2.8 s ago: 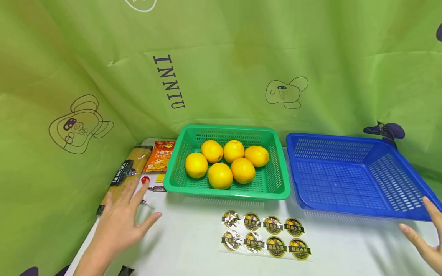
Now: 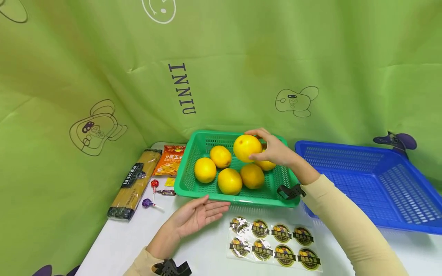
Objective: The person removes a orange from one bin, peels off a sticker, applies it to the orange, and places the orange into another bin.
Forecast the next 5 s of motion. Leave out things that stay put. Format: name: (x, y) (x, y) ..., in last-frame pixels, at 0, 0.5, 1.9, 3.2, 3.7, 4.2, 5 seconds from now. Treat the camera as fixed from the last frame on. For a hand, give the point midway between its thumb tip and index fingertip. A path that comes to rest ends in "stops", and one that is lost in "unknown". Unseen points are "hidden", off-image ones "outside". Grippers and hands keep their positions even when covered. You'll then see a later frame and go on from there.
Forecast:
orange: (247, 148) (264, 200) (226, 218) (223, 215) stops
round black and gold sticker: (239, 225) (239, 225) (239, 225) (239, 225) (239, 225) (255, 234) (256, 234)
clear sticker sheet: (273, 242) (273, 242) (273, 242) (273, 242) (273, 242) (273, 242) (288, 248)
left hand: (216, 200) (215, 199) (243, 267) (252, 272) (252, 262) (253, 244) (254, 242)
right hand: (247, 146) (267, 198) (225, 215) (227, 214) (248, 228) (255, 235) (263, 236)

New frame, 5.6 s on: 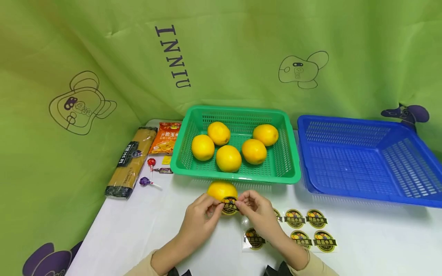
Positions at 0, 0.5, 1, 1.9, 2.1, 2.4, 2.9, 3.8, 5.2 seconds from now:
orange: (222, 194) (222, 194) (221, 193) (223, 197) (223, 199) (265, 226) (389, 145) (381, 141) (375, 150)
round black and gold sticker: (230, 205) (220, 193) (222, 193) (225, 198) (225, 201) (269, 228) (398, 139) (388, 134) (377, 149)
left hand: (223, 209) (213, 194) (221, 194) (221, 199) (222, 202) (264, 226) (383, 143) (380, 137) unknown
right hand: (236, 204) (228, 195) (222, 195) (319, 203) (355, 202) (372, 195) (371, 198) (373, 199) unknown

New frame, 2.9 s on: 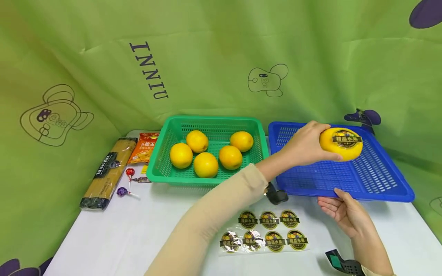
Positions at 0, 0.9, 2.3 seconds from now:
round black and gold sticker: (346, 139) (347, 136) (339, 150)

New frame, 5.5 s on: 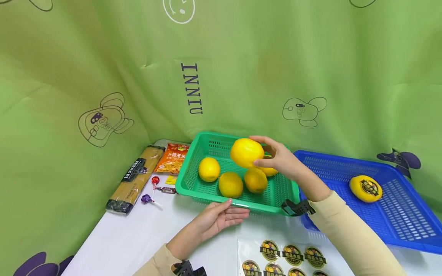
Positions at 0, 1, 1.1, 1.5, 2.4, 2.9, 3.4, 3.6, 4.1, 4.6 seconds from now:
orange: (247, 153) (246, 224) (246, 222) (245, 221) stops
round black and gold sticker: hidden hidden hidden hidden (272, 246) (273, 249) (272, 254) (271, 251) (262, 242) (247, 220)
left hand: (238, 205) (222, 211) (223, 215) (243, 246) (267, 254) (266, 252) (268, 253) (267, 257) (257, 242) (241, 219)
right hand: (251, 152) (252, 221) (253, 220) (254, 219) (273, 243) (276, 245) (275, 250) (275, 251) (268, 240) (252, 221)

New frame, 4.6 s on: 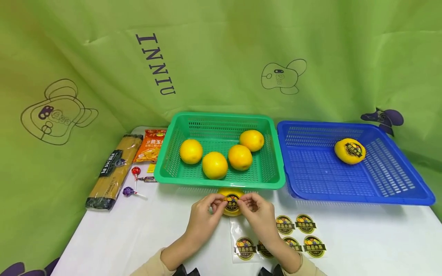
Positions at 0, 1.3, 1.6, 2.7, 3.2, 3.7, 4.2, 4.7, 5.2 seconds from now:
orange: (231, 202) (231, 203) (231, 202) (290, 197) (341, 131) (329, 145) (330, 148) stops
round black and gold sticker: (232, 202) (232, 203) (233, 203) (290, 201) (342, 128) (330, 139) (331, 144) (332, 147) (334, 149)
left hand: (226, 202) (231, 203) (230, 204) (293, 198) (342, 132) (331, 142) (331, 147) (327, 149) (328, 152)
right hand: (238, 202) (246, 206) (291, 208) (370, 199) stops

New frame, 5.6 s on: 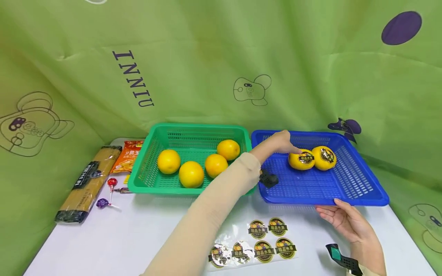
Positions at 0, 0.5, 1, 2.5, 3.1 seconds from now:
left hand: (295, 143) (228, 203) (193, 195) (194, 197) unknown
right hand: (331, 201) (330, 202) (328, 208) (166, 158) unknown

